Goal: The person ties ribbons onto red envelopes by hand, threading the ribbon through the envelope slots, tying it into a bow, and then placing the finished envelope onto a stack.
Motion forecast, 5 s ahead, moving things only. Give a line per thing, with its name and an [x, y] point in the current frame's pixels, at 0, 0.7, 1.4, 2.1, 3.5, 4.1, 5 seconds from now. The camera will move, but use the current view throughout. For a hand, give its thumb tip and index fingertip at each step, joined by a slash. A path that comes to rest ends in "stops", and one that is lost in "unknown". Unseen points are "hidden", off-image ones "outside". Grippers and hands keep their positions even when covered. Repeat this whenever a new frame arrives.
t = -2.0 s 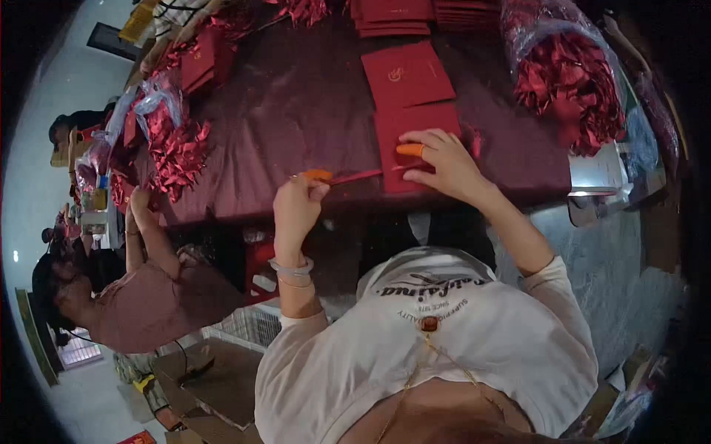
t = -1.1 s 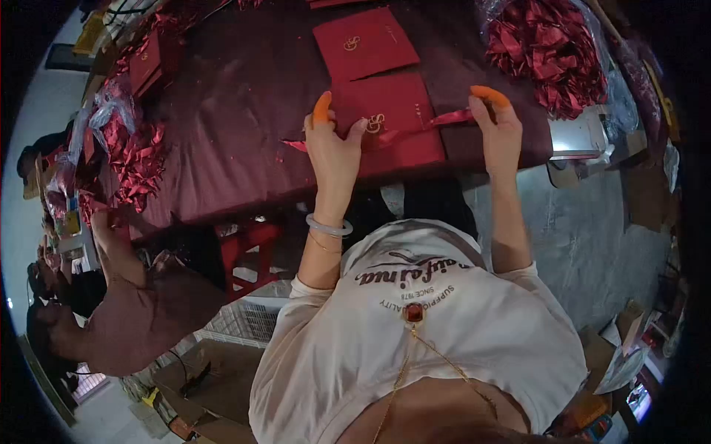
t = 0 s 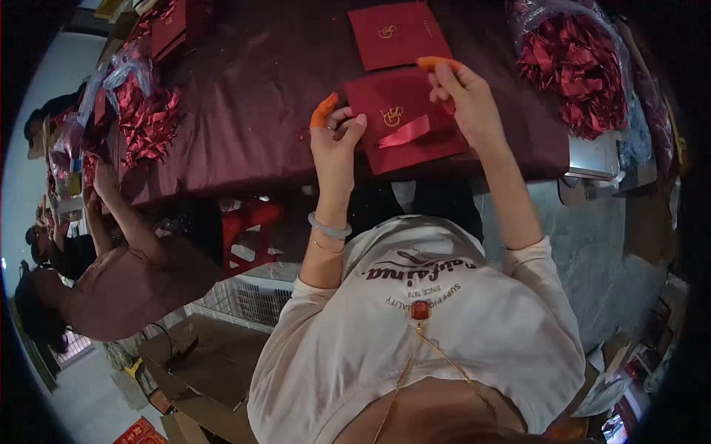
red envelope with gold monogram: [404, 119] [394, 117] [399, 120] [414, 130] [409, 128] [399, 132] [397, 133]
red satin ribbon: [407, 132] [394, 137] [389, 140] [395, 137] [346, 131] [365, 128] [369, 132]
left hand: [363, 118]/[340, 98] [373, 122]/[327, 89] [373, 121]/[329, 90] [361, 118]/[344, 86] [287, 141]/[272, 118] [342, 161]/[337, 143] [325, 126]/[312, 113]
right hand: [443, 66]/[424, 66] [375, 97]/[377, 87] [377, 110]/[373, 100] [366, 102]/[365, 95] [359, 92]/[353, 81] [363, 106]/[350, 91] [363, 106]/[344, 89]

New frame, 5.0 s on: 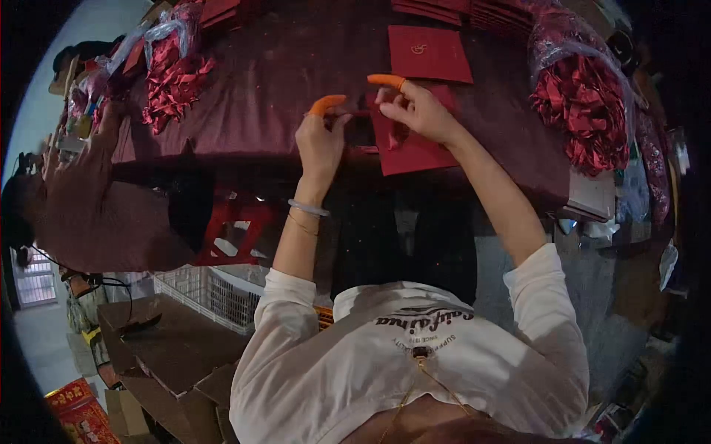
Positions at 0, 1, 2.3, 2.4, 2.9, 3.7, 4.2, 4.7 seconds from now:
red envelope with gold monogram: [414, 130] [427, 155] [435, 137] [434, 138] [429, 146] [432, 140] stops
red satin ribbon: [387, 130] [423, 156] [479, 123] [478, 123] [474, 129] [473, 121] stops
left hand: [346, 116]/[338, 100] [371, 163]/[380, 144] [403, 164]/[388, 139] [399, 161]/[383, 142] [396, 168]/[387, 149] [402, 168]/[394, 151] stops
right hand: [386, 104]/[372, 86] [485, 109]/[477, 90] [422, 154]/[415, 145] stops

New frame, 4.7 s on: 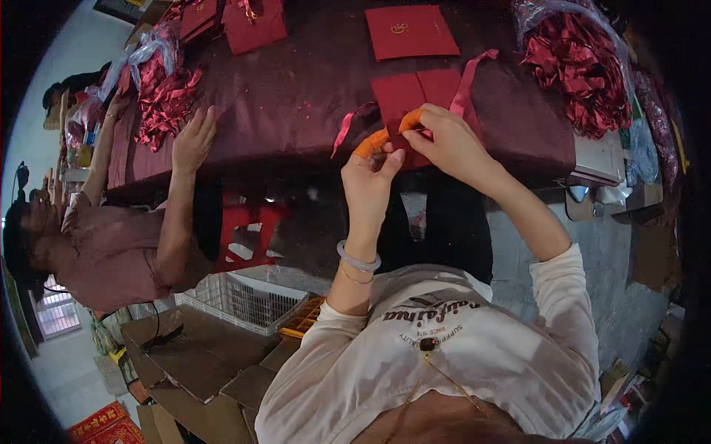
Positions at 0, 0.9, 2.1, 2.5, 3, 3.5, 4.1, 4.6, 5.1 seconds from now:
red envelope with gold monogram: [424, 118] [421, 110] [441, 108] [443, 110] [447, 113] [433, 111] [451, 134] [451, 137] [457, 133]
red satin ribbon: [461, 94] [465, 98] [415, 126] [399, 148] [458, 120] [454, 138] [443, 170] [447, 175] [456, 185]
left hand: [400, 153]/[389, 136] [399, 150]/[386, 134] [396, 140]/[390, 133] [367, 187]/[353, 167] [420, 114]/[393, 95] [401, 115]/[383, 99] [422, 134]/[409, 116] [425, 129]/[414, 112] [431, 148]/[414, 124]
right hand: [410, 136]/[410, 127] [407, 142]/[410, 125] [428, 148]/[420, 98] [429, 147]/[423, 98] [488, 85]/[506, 83] [525, 93]/[503, 79] [440, 122]/[445, 112] [448, 130]/[450, 121] [448, 141]/[457, 129]

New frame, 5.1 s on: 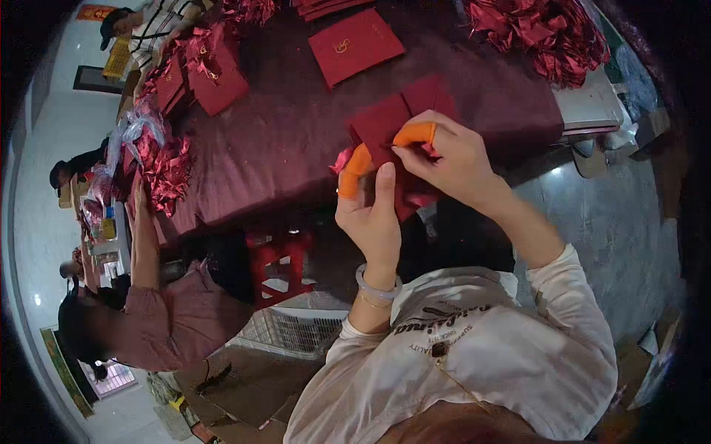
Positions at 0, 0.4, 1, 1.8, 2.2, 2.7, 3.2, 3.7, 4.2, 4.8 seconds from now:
red envelope with gold monogram: [409, 142] [400, 143] [402, 149] [423, 143] [419, 146] [420, 158] [420, 159] [413, 154] stops
red satin ribbon: [422, 194] [426, 162] [430, 202] [432, 177] [432, 155] [393, 159] [388, 164] [381, 160] [386, 163] [368, 160]
left hand: [387, 165]/[366, 147] [383, 176]/[362, 161] [376, 178]/[359, 164] [384, 145]/[372, 129] [373, 148]/[366, 143] [324, 175]/[317, 175] [309, 190]/[292, 185] [397, 201]/[391, 193] [388, 202]/[377, 190] [394, 169]/[391, 170]
right hand: [402, 153]/[407, 137] [398, 161]/[403, 147] [393, 165]/[397, 153] [391, 126]/[389, 117] [410, 95]/[399, 105] [405, 105]/[397, 111] [405, 109]/[396, 110] [404, 168]/[382, 145] [416, 144]/[391, 128] [412, 137]/[392, 119]

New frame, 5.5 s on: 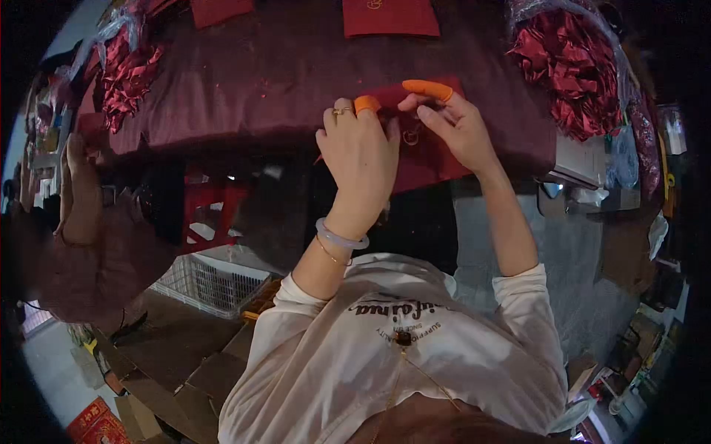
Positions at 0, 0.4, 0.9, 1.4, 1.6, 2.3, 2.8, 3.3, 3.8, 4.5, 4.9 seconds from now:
red envelope with gold monogram: [417, 134] [418, 133] [421, 133] [419, 135] [415, 136] [417, 136] [423, 144] stops
red satin ribbon: [389, 124] [391, 145] [385, 147] [390, 137] [395, 142] [397, 134] [408, 139] [409, 143] [408, 147] [405, 148] [410, 152]
left hand: [387, 122]/[369, 114] [374, 112]/[361, 115] [375, 121]/[360, 113] [355, 119]/[351, 106] [353, 123]/[345, 111] [375, 139]/[359, 132] [373, 126]/[358, 118] [381, 134]/[371, 124] [360, 147]/[373, 138] [365, 128]/[369, 128] [370, 136]/[365, 128]
right hand: [420, 111]/[407, 86] [415, 121]/[401, 95] [399, 128]/[390, 101] [383, 109]/[389, 100] [387, 117]/[389, 101] [400, 121]/[386, 92] [408, 128]/[392, 102] [401, 130]/[389, 105] stops

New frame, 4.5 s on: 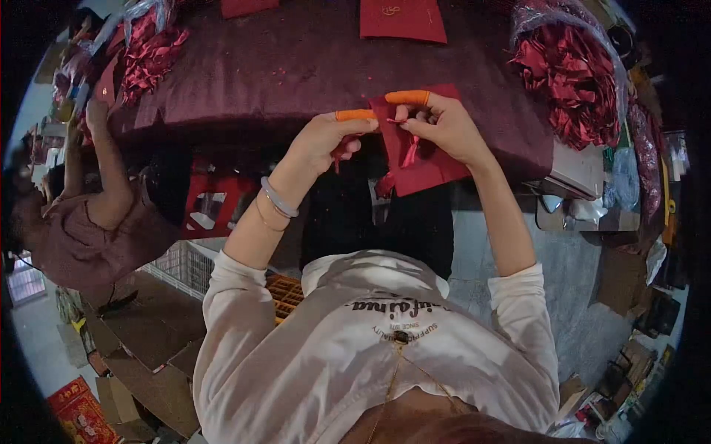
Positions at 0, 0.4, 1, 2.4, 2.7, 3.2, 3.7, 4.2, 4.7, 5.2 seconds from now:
red envelope with gold monogram: [422, 138] [420, 139] [419, 139] [422, 137] [422, 137] [423, 140] [419, 147] outside outside outside
red satin ribbon: [407, 140] [407, 143] [405, 141] [385, 130] [381, 131] [375, 135] [372, 138] outside outside outside
red envelope with gold monogram: [402, 17] [402, 17] [402, 17] [402, 17] [402, 17] [402, 17] [402, 17] [402, 17] [399, 68] [406, 70]
left hand: [371, 119]/[375, 120] [375, 125]/[371, 116] [372, 127]/[366, 112] [352, 117]/[339, 109] [341, 136]/[331, 118] [385, 186]/[379, 167] [388, 169]/[384, 152] [400, 49]/[394, 34] [385, 108]/[375, 82] [383, 96]/[349, 72]
right hand: [405, 125]/[391, 100] [402, 126]/[392, 100] [398, 124]/[388, 101] [400, 113]/[394, 80] [393, 124]/[387, 96] [403, 101]/[394, 83] [401, 117]/[395, 82] [481, 5]/outside [415, 1]/outside [535, 136]/[539, 122]

